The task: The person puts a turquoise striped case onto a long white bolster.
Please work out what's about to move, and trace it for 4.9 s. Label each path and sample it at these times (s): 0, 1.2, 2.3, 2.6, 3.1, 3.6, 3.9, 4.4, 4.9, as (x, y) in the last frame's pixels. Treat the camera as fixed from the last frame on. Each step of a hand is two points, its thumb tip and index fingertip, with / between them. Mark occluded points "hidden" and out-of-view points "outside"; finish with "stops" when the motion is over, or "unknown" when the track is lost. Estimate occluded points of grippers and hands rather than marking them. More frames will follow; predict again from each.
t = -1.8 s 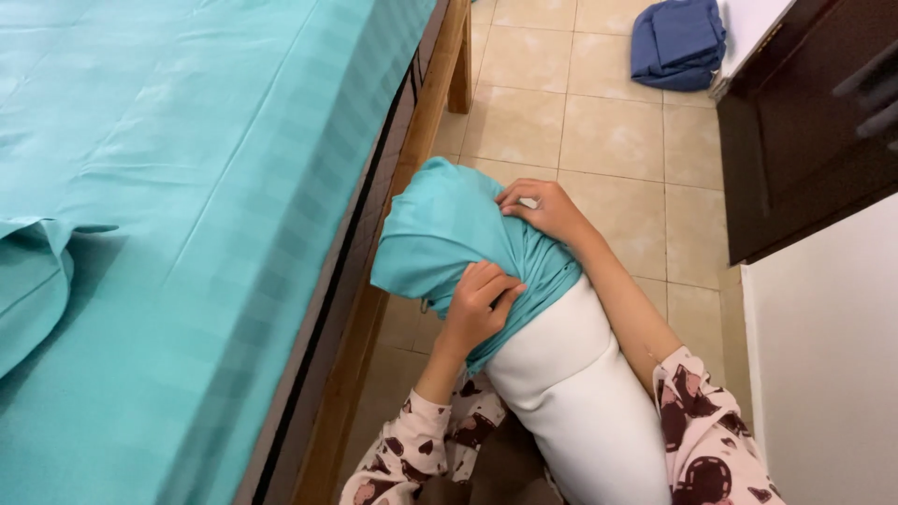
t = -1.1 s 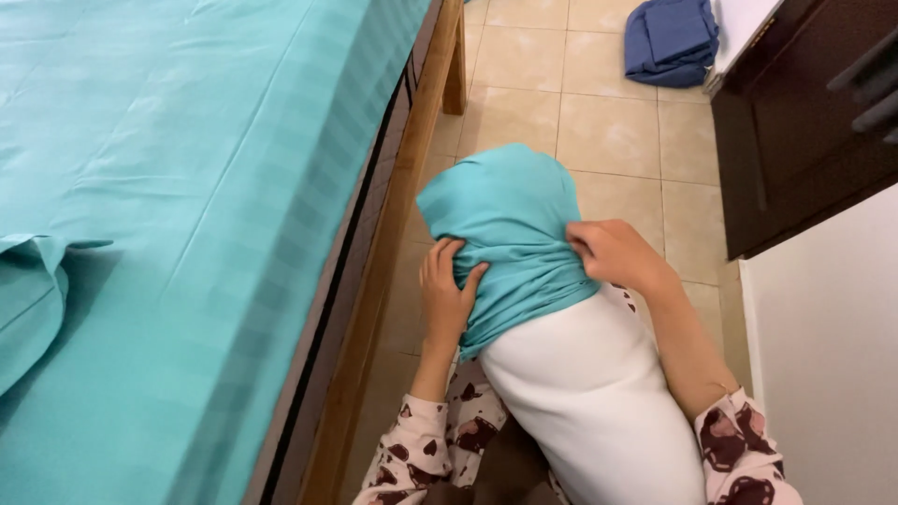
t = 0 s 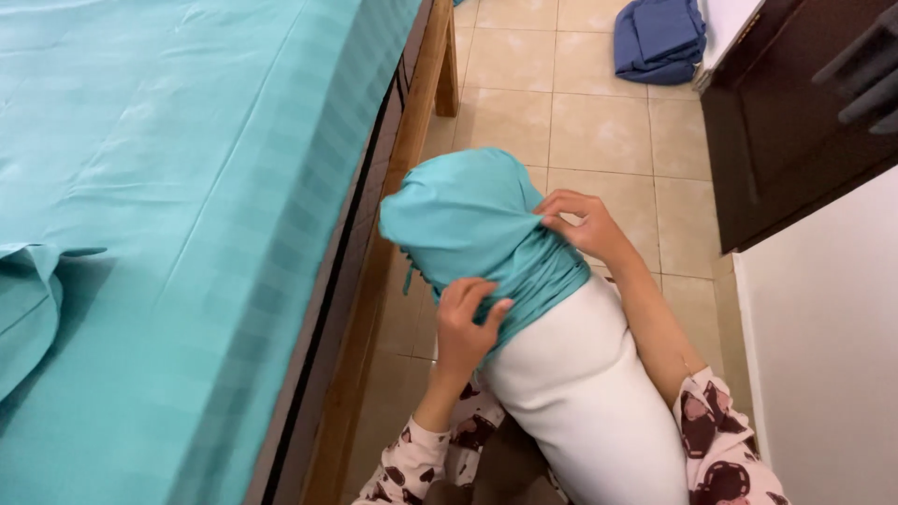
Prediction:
turquoise striped bolster case: (480, 238) (468, 243) (475, 197) (498, 173) (484, 232) (513, 207) (489, 246) (482, 222) (482, 245)
long white bolster: (572, 372) (562, 367) (585, 344) (570, 341) (582, 371) (595, 382) (603, 384) (580, 381) (600, 385)
left hand: (508, 301)/(491, 288) (444, 289)/(437, 281) (508, 279)/(467, 253) (484, 239)/(472, 223) (557, 320)/(544, 307) (522, 311)/(520, 288) (555, 340)/(534, 342) (504, 281)/(497, 285) (544, 330)/(534, 329)
right hand: (543, 221)/(541, 220) (530, 224)/(522, 206) (591, 244)/(592, 247) (552, 238)/(562, 236) (569, 229)/(550, 203) (563, 328)/(569, 310) (548, 260)/(538, 240) (552, 248)/(567, 258) (547, 269)/(531, 245)

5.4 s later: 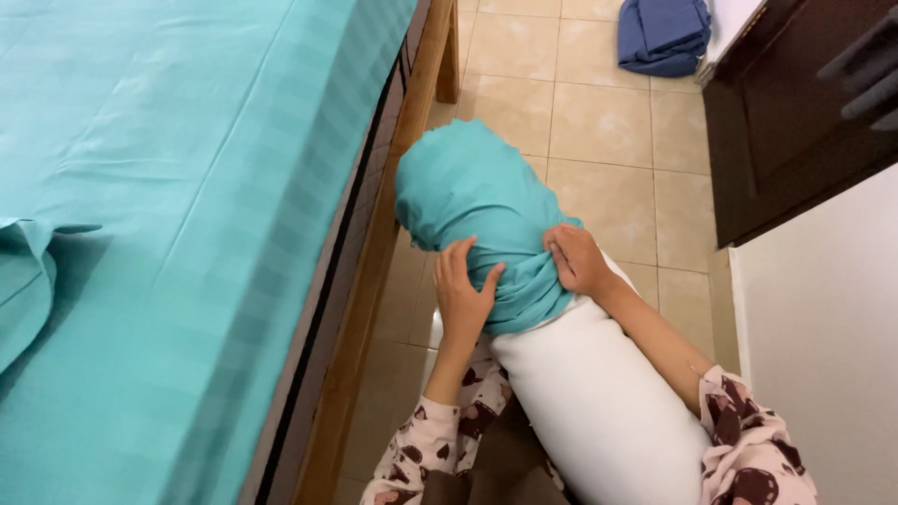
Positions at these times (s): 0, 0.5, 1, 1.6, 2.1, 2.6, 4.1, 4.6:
turquoise striped bolster case: (484, 217) (484, 223) (557, 185) (554, 203) (536, 214) (525, 222) (517, 205) (522, 222)
long white bolster: (582, 379) (594, 375) (605, 345) (644, 364) (616, 366) (607, 366) (600, 359) (607, 356)
left hand: (496, 258)/(482, 250) (528, 287)/(529, 276) (519, 287)/(510, 264) (587, 282)/(584, 275) (554, 298)/(561, 287) (534, 277)/(531, 276) (538, 274)/(532, 270) (540, 314)/(517, 293)
right hand: (552, 244)/(549, 244) (551, 237)/(548, 231) (627, 210)/(630, 225) (634, 255)/(633, 241) (592, 305)/(597, 285) (570, 303)/(572, 287) (597, 227)/(601, 227) (617, 243)/(612, 240)

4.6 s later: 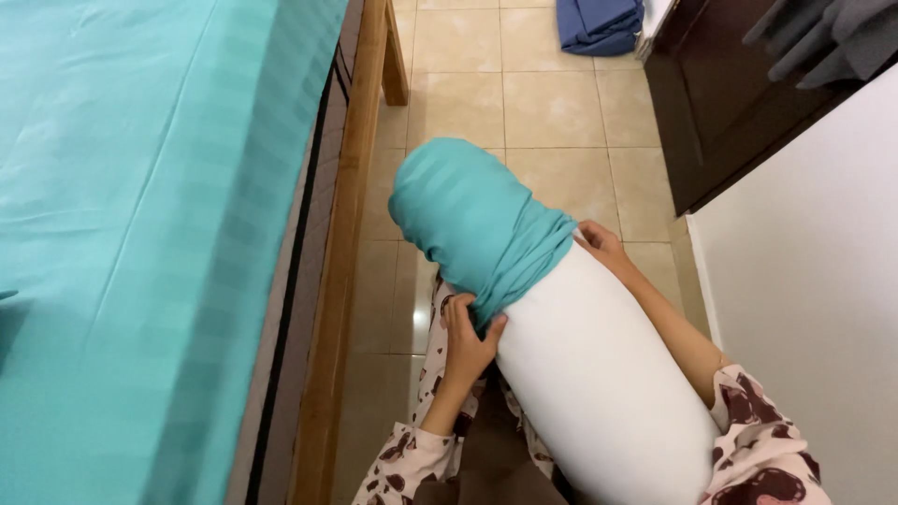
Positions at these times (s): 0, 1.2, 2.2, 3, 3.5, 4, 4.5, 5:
turquoise striped bolster case: (477, 227) (438, 221) (470, 235) (467, 179) (453, 200) (473, 225) (465, 244) (484, 242)
long white bolster: (578, 351) (562, 362) (582, 373) (567, 350) (549, 366) (561, 375) (573, 384) (583, 390)
left hand: (506, 319)/(481, 301) (511, 303)/(483, 291) (494, 339)/(496, 320) (482, 360)/(481, 344) (445, 292)/(434, 283) (472, 318)/(452, 293) (480, 367)/(476, 355) (490, 363)/(499, 342)
right hand: (574, 235)/(570, 232) (514, 253)/(501, 236) (561, 286)/(549, 269) (500, 270)/(509, 255) (476, 291)/(487, 281) (535, 291)/(512, 275) (543, 301)/(524, 277) (593, 318)/(595, 303)

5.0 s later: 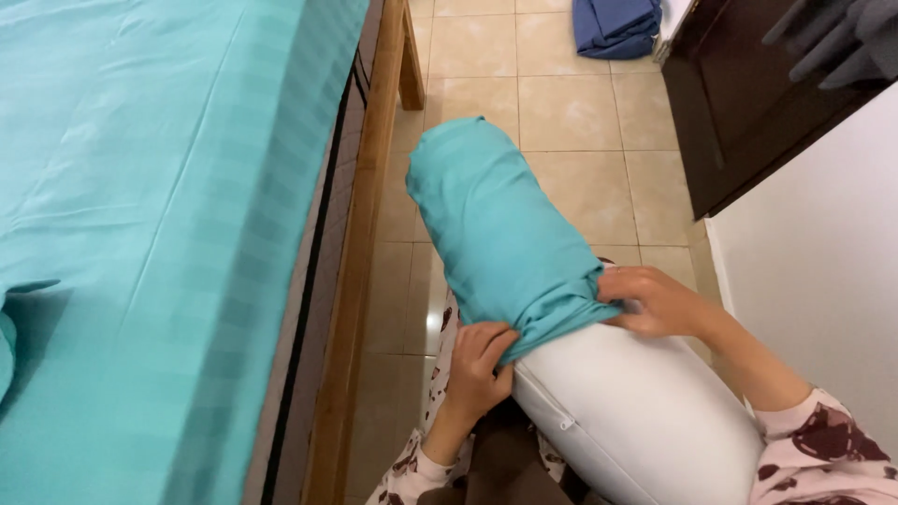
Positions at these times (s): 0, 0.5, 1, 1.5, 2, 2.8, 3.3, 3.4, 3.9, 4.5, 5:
turquoise striped bolster case: (501, 236) (499, 254) (479, 275) (489, 267) (500, 276) (496, 271) (492, 271) (488, 271) (492, 276) (473, 289) (493, 270)
long white bolster: (596, 382) (602, 407) (598, 399) (602, 397) (599, 408) (592, 404) (591, 400) (590, 403) (586, 410) (583, 418) (582, 406)
left hand: (505, 354)/(514, 333) (511, 276)/(507, 265) (470, 280)/(467, 274) (476, 295)/(474, 299) (469, 191)/(458, 184) (421, 224)/(410, 212) (432, 252)/(424, 271) (429, 247)/(418, 260) (437, 251)/(437, 249) (415, 228)/(387, 213) (478, 249)/(473, 243)
right hand: (607, 312)/(609, 297) (569, 371)/(589, 339) (532, 255)/(528, 250) (543, 240)/(552, 246) (532, 264)/(543, 263) (514, 196)/(512, 191) (504, 205)/(508, 201) (511, 204)/(515, 204) (498, 211)/(505, 205) (474, 265)/(481, 263) (478, 186)/(474, 175)

